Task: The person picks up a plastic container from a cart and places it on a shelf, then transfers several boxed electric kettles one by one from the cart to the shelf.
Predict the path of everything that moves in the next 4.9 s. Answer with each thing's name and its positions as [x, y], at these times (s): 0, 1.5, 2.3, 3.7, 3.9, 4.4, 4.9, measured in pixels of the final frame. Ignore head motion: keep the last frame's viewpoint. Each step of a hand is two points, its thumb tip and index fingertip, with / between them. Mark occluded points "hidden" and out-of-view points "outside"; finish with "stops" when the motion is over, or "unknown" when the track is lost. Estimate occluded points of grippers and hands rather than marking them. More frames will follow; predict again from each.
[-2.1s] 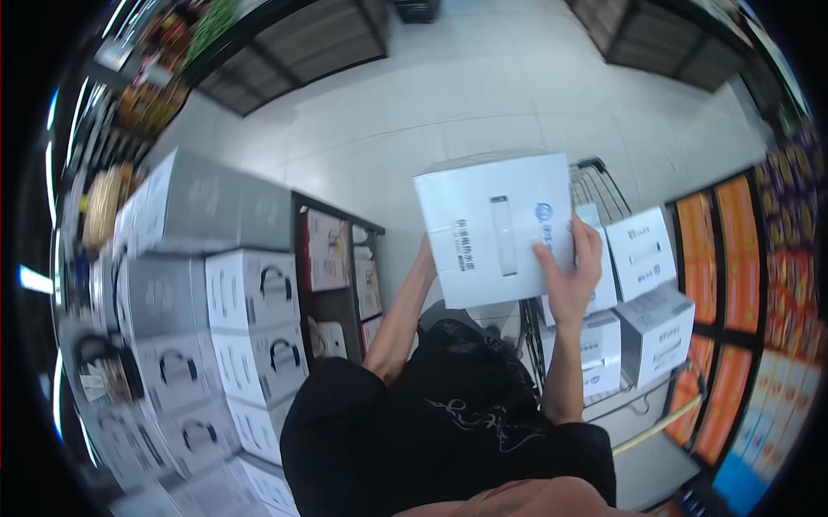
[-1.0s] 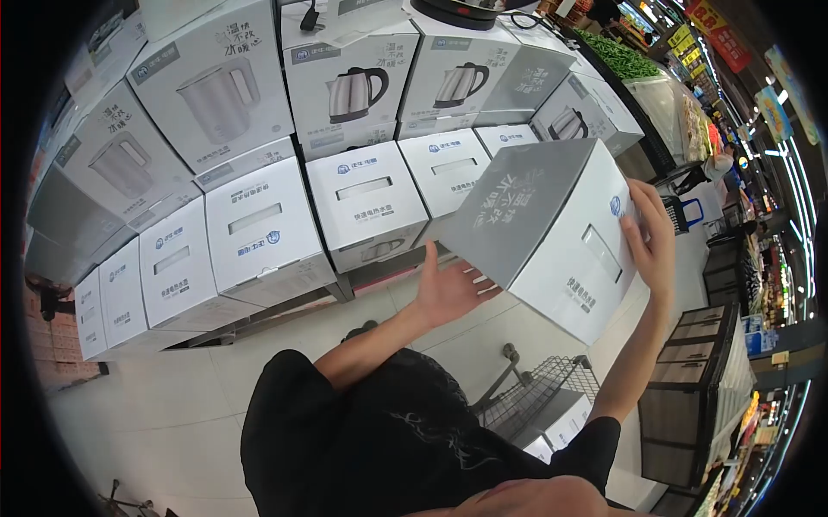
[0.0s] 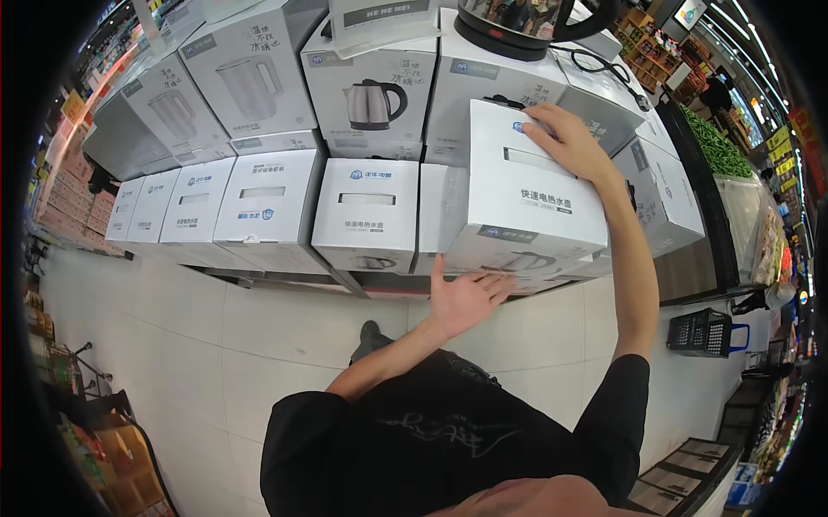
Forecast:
white electric kettle box: [528, 194] [607, 220] [596, 200] stops
left hand: [438, 253]/[503, 266] [551, 269]/[535, 218] [539, 265]/[526, 224] [528, 261]/[524, 230] [531, 261]/[524, 228] [536, 261]/[525, 217] [537, 258]/[527, 217]
right hand: [529, 129]/[526, 115] [590, 277]/[609, 255] [591, 259]/[604, 251] [585, 259]/[595, 252] [582, 260]/[590, 253] [580, 263]/[599, 250] [578, 259]/[602, 248]

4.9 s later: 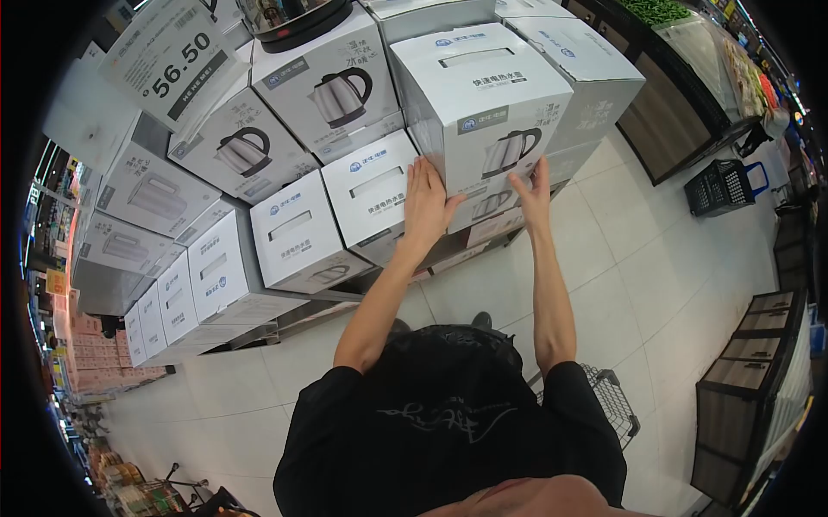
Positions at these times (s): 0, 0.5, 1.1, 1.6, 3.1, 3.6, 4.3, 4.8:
white electric kettle box: hidden hidden hidden hidden [567, 451] [567, 451] [561, 456] [550, 453]
left hand: [463, 195]/[429, 161] [462, 198]/[427, 162] [464, 197]/[428, 163] [464, 198]/[430, 163] [458, 398]/[463, 385] [505, 406]/[503, 397] [588, 423]/[582, 415] [580, 432]/[567, 430]
right hand: [510, 174]/[534, 149] [510, 173]/[530, 151] [510, 175]/[530, 153] [510, 175]/[530, 156] [486, 442]/[499, 440] [546, 471]/[560, 471] [569, 476]/[554, 495] [567, 476]/[544, 491]

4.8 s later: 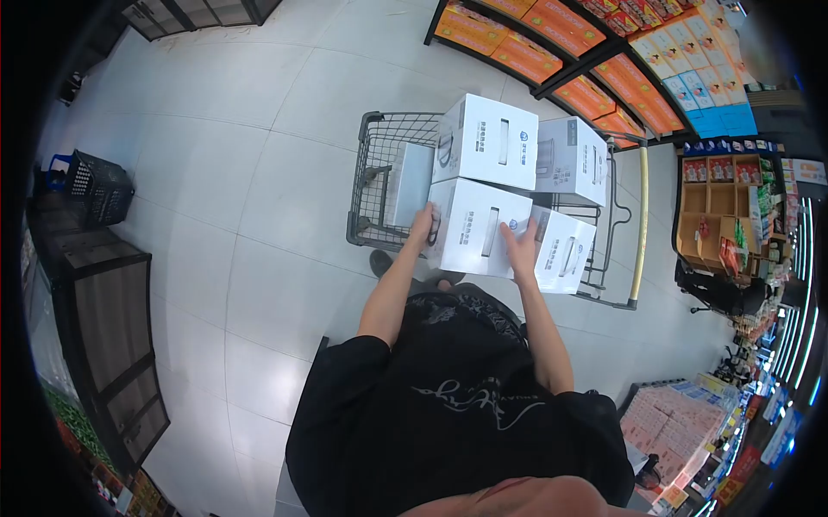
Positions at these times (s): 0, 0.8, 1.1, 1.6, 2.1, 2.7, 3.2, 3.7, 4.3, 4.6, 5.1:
white electric kettle box: [479, 229] [481, 232] [485, 238] [483, 243] [499, 258] [460, 297] [494, 350] [500, 412] [514, 508] outside outside
left hand: [430, 203]/[437, 216] [431, 204]/[447, 211] [435, 205]/[449, 212] [431, 206]/[447, 211] [439, 220]/[452, 230] [407, 296]/[425, 285] [454, 380]/[459, 359] [484, 449]/[484, 428] [518, 486]/[500, 482] [518, 505]/[501, 508] outside
right hand: [503, 226]/[529, 220] [513, 230]/[536, 221] [521, 238]/[548, 224] [515, 240]/[549, 227] [539, 254]/[574, 234] [523, 294]/[532, 249] [540, 337]/[537, 303] [515, 426]/[495, 408] outside outside outside

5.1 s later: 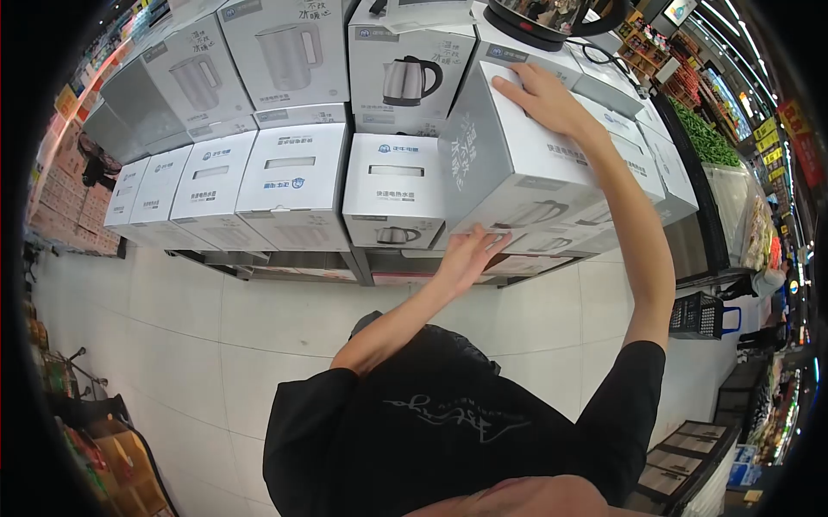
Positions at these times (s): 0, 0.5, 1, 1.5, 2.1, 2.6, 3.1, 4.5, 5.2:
left hand: [479, 228]/[484, 233] [478, 217]/[500, 239] [477, 220]/[484, 242] [459, 224]/[445, 211] [459, 222]/[448, 207] [461, 223]/[450, 208] [461, 223]/[452, 203] [464, 223]/[453, 179] [467, 216]/[456, 165]
right hand: [497, 85]/[514, 72] [487, 89]/[509, 78] [518, 167]/[530, 117] [538, 187]/[551, 137] [541, 183]/[553, 141] [512, 256]/[526, 242] [511, 244]/[530, 236] [538, 231]/[559, 222] [532, 230]/[559, 211]

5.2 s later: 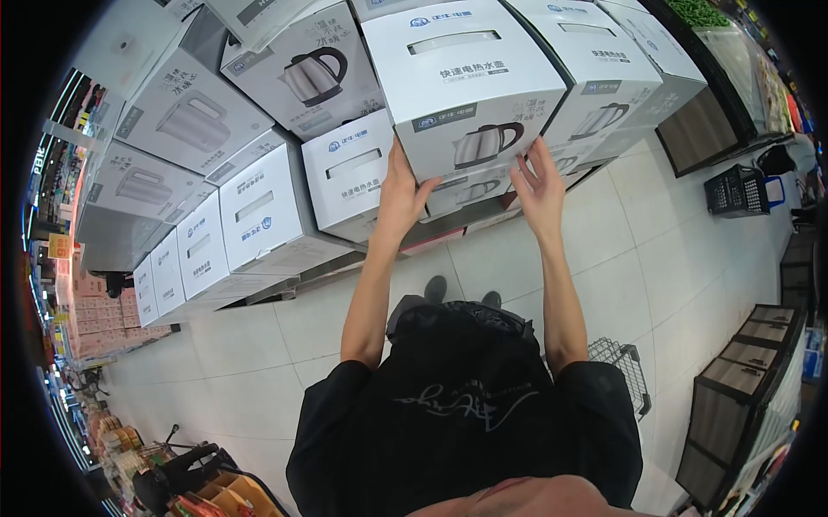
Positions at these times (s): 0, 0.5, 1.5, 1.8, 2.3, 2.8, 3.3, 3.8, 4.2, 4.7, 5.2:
white electric kettle box: hidden hidden hidden hidden hidden [626, 455] [626, 461] [621, 451] [628, 451] [652, 458] [648, 457]
left hand: [437, 182]/[401, 135] [438, 191]/[398, 142] [437, 189]/[401, 147] [435, 187]/[398, 147] [432, 198]/[402, 168] [530, 352]/[538, 342] [562, 388]/[566, 379] [624, 405]/[617, 396] [634, 425]/[621, 419] [642, 441]/[646, 443] [661, 412]/[647, 416]
right hand: [513, 170]/[538, 137] [515, 170]/[536, 139] [503, 192]/[526, 161] [489, 193]/[514, 160] [489, 214]/[515, 184] [549, 366]/[571, 365] [618, 469]/[608, 479] [609, 459]/[597, 467] [613, 466]/[602, 470] [608, 481]/[602, 474] [610, 489]/[612, 477]

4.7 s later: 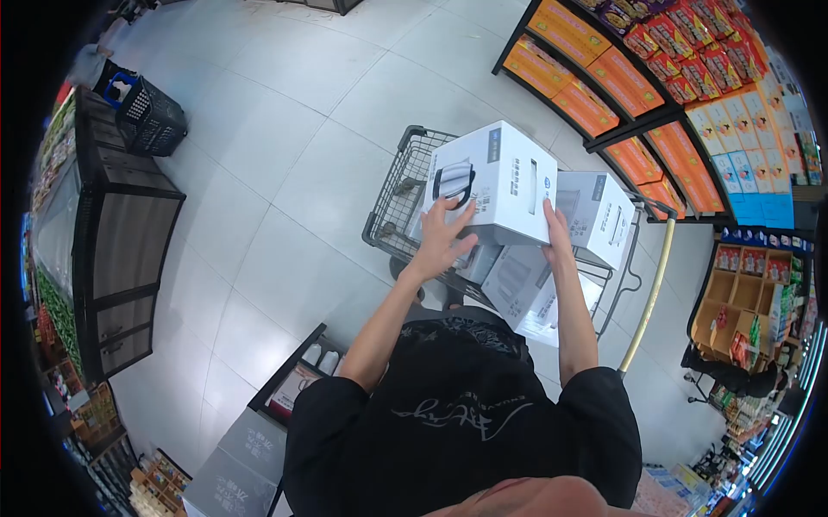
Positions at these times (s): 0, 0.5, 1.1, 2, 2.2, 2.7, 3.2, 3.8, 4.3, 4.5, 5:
white electric kettle box: [492, 185] [497, 239] [479, 371] outside outside outside outside stops
left hand: [473, 242]/[472, 209] [418, 246]/[433, 239] [394, 402]/[412, 358] outside/[459, 514] outside outside outside outside outside stops
right hand: [548, 200]/[538, 199] [562, 225]/[542, 216] [514, 301]/[488, 279] outside outside outside outside outside outside outside outside

